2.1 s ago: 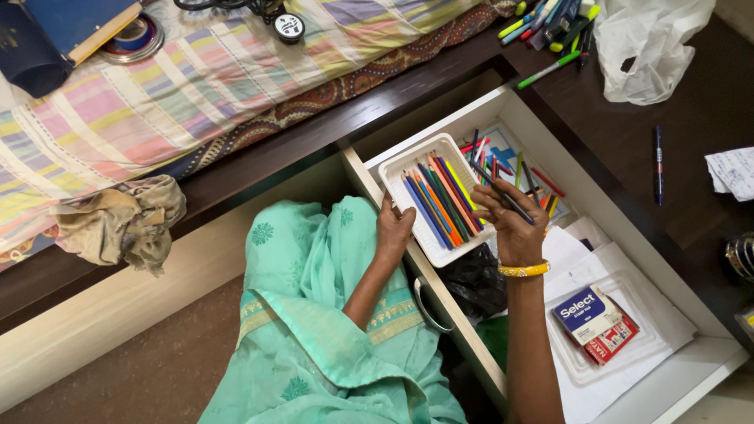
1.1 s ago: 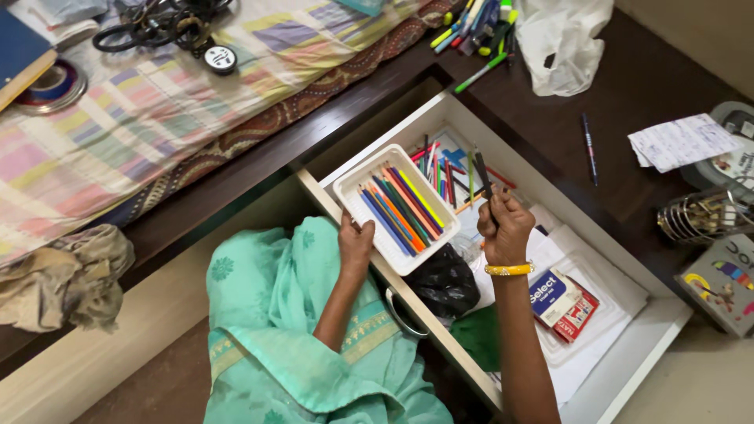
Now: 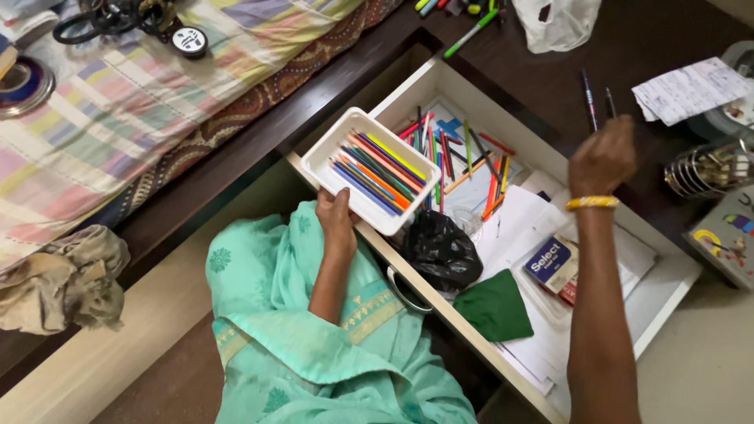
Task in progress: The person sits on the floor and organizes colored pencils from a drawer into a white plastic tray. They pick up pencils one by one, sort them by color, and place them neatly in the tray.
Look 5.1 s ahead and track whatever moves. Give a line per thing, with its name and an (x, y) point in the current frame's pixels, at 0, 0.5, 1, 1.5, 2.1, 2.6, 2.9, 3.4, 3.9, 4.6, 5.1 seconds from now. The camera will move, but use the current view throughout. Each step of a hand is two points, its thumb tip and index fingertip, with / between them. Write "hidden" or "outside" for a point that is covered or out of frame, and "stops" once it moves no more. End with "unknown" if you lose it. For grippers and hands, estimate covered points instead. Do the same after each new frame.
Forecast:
white plastic tray: (370, 171) (363, 167) (363, 172) (368, 175) (376, 183) stops
green pencil: hidden hidden hidden (462, 176) (373, 198) (364, 214) (362, 211) stops
red pencil: hidden hidden hidden hidden hidden hidden hidden hidden hidden (448, 177) (435, 140)
right hand: (598, 135)/(598, 130) (406, 189)/(411, 185) (404, 193)/(411, 189) (462, 163)/(461, 174) (366, 191)/(375, 191) (371, 197)/(371, 192) (410, 193)/(407, 191) (470, 177)/(464, 178) (425, 191)/(436, 196) (455, 190)/(456, 191) (460, 177)/(457, 170)

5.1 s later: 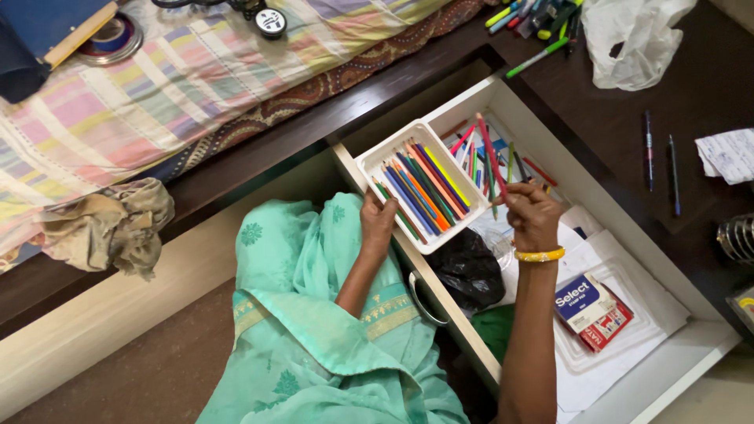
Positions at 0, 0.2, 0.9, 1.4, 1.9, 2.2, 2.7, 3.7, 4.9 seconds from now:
red pencil: (491, 155) (434, 181) (396, 203) (399, 209) (394, 208) (396, 207) (397, 208) (402, 207) (403, 208)
teal blue pencil: hidden hidden hidden hidden hidden hidden (503, 205) (432, 183) (418, 185)
brown pencil: hidden hidden hidden hidden hidden hidden (533, 177) (427, 164) (402, 193)
right hand: (510, 197)/(507, 189) (460, 209)/(458, 202) (417, 218)/(424, 221) (500, 191)/(496, 190) (452, 203)/(460, 199) (455, 198)/(465, 198) (498, 191)/(500, 193) (433, 195)/(442, 197) (422, 203)/(438, 212)

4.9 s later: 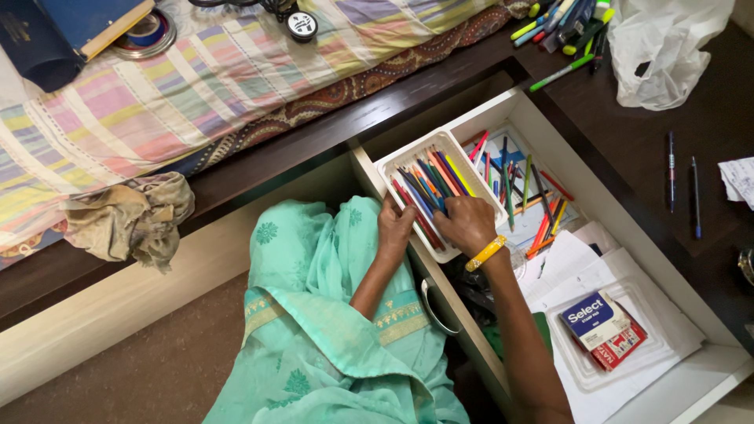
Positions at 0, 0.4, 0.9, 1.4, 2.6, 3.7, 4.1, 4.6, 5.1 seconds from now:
bright green pencil: hidden hidden hidden hidden (498, 193) (496, 190) (457, 178) (419, 202) (422, 212)
right hand: (438, 211)/(453, 220) (425, 210)/(439, 222) (437, 201)/(458, 212) (428, 209)/(442, 212) (454, 197)/(458, 202) (486, 207)/(495, 215) (475, 217)/(478, 216) (443, 230)/(449, 232) (525, 201)/(524, 202)

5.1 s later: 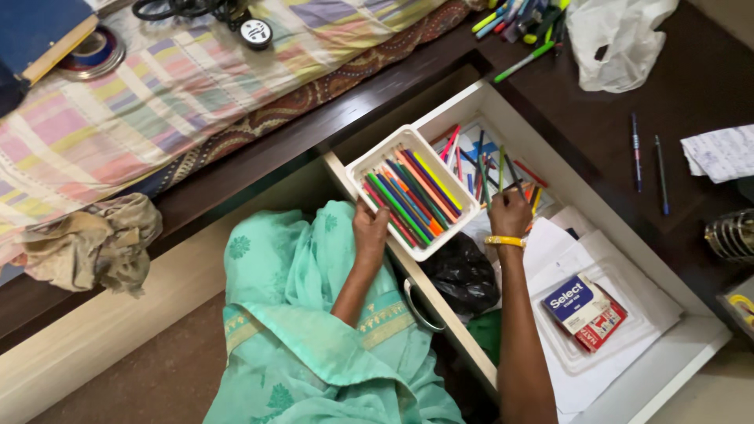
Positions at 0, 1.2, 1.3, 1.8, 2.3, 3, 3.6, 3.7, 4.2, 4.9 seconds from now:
bright green pencil: (398, 208) (400, 207) (400, 208) (382, 187) (385, 189) (395, 206) stops
dark green pencil: (485, 185) (465, 194) (423, 182) (403, 189) (402, 190) (405, 200) hidden hidden hidden hidden
olive pencil: hidden hidden hidden hidden hidden hidden hidden hidden (518, 166) (426, 180)
right hand: (498, 189)/(497, 190) (473, 179)/(482, 181) (430, 177)/(448, 188) (385, 195)/(396, 195) (396, 206)/(401, 202) (467, 185)/(471, 190) (449, 192)/(456, 193) (452, 194)/(461, 192) (496, 189)/(495, 187) (449, 193)/(441, 185)

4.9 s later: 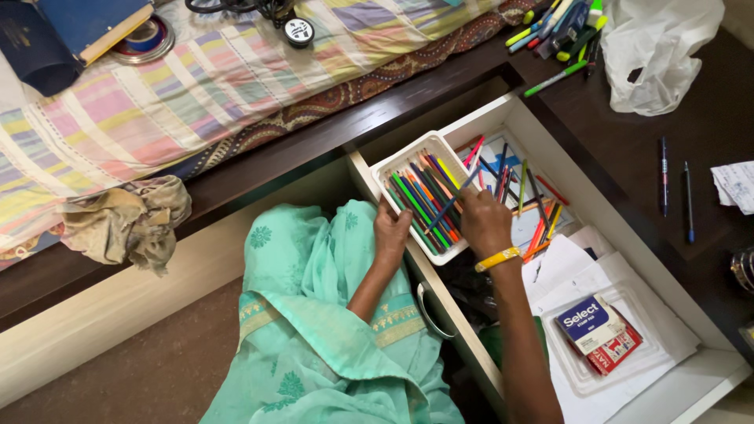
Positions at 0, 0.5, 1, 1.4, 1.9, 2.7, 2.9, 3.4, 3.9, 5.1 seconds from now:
olive pencil: (447, 188) (426, 185) (446, 161) (450, 185) (454, 193) (452, 192) (453, 192) (455, 193) hidden hidden
dark blue pencil: (454, 199) (431, 212) (430, 206) (433, 208) (431, 210) hidden hidden hidden hidden hidden
light green pencil: (522, 187) (522, 187) (522, 187) (522, 187) (522, 187) (522, 187) (522, 187) (520, 174) (459, 183) (437, 203)
right hand: (469, 202)/(461, 194) (453, 192)/(457, 190) (458, 185)/(465, 192) (458, 200)/(466, 207) (517, 184)/(520, 188) (523, 184)/(525, 186) (522, 178)/(524, 182) (519, 178)/(523, 177) (460, 197)/(451, 186) (449, 206)/(450, 207)

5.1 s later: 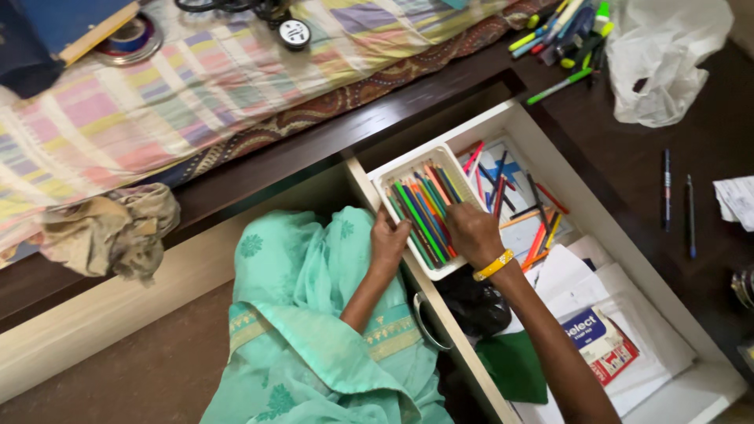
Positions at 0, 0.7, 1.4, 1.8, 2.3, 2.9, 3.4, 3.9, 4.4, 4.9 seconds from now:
black pencil: (538, 204) (541, 198) (435, 217) (433, 219) hidden hidden hidden hidden hidden hidden
dark brown pencil: (498, 198) (498, 198) (498, 198) (498, 198) (504, 193) (514, 198) (459, 191) (459, 205) stops
short red pencil: hidden hidden hidden hidden hidden hidden hidden (496, 203) (495, 199) (513, 198)
right hand: (450, 214)/(452, 216) (539, 201)/(539, 200) (444, 228)/(438, 219) (503, 205)/(503, 197) (499, 194)/(503, 197) (503, 203)/(507, 203) (464, 205)/(467, 207) (502, 198)/(502, 199) (485, 202)/(495, 210) (500, 206)/(504, 207)

